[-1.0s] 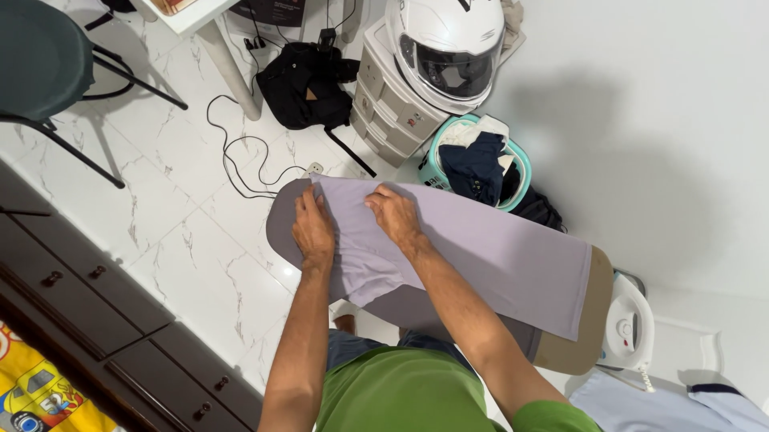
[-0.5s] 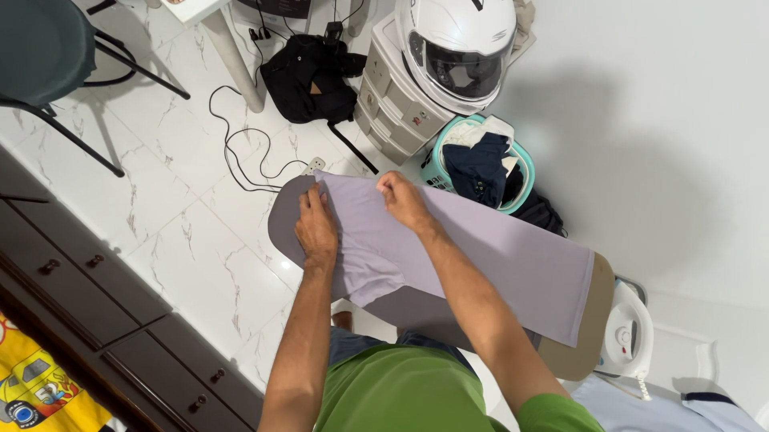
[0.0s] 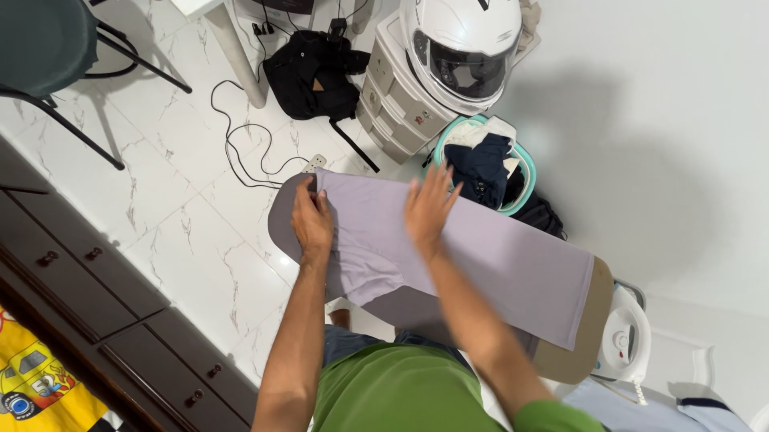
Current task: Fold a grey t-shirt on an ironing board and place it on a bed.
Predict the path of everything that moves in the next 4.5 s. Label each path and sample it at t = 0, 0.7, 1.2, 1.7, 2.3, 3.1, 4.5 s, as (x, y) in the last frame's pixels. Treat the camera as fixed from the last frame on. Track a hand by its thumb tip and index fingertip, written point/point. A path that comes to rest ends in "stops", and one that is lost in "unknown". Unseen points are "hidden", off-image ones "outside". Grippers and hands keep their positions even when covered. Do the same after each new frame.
left hand: (321, 193)/(309, 179) (336, 268)/(321, 237) (329, 259)/(317, 239) (328, 268)/(317, 249) (325, 275)/(317, 268) (328, 198)/(314, 200) (324, 244)/(324, 241)
right hand: (410, 184)/(430, 166) (391, 283)/(394, 280) (398, 277)/(396, 270) (377, 311)/(392, 323) (330, 231)/(332, 240) (323, 243)/(334, 247) (335, 240)/(338, 236)

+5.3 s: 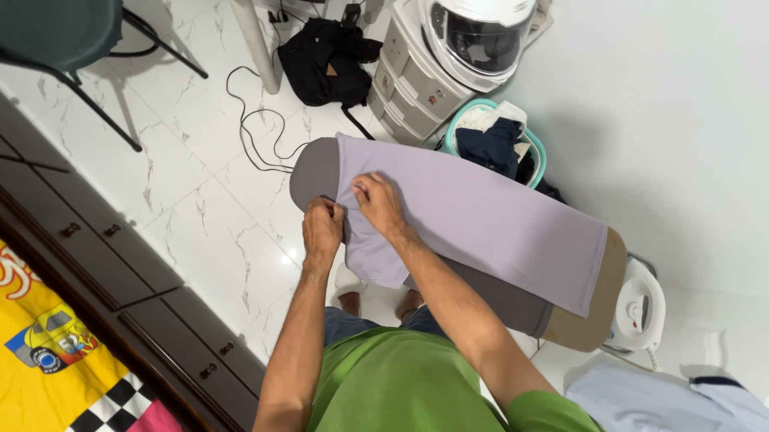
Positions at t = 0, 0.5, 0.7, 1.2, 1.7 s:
left hand: (339, 206)/(331, 209) (337, 206)/(330, 209) (337, 208)/(330, 211) (366, 169)/(360, 141) (351, 172)/(344, 148)
right hand: (356, 189)/(356, 183) (342, 174)/(338, 150) (336, 189)/(337, 158) (333, 257)/(327, 241) (424, 208)/(434, 184)

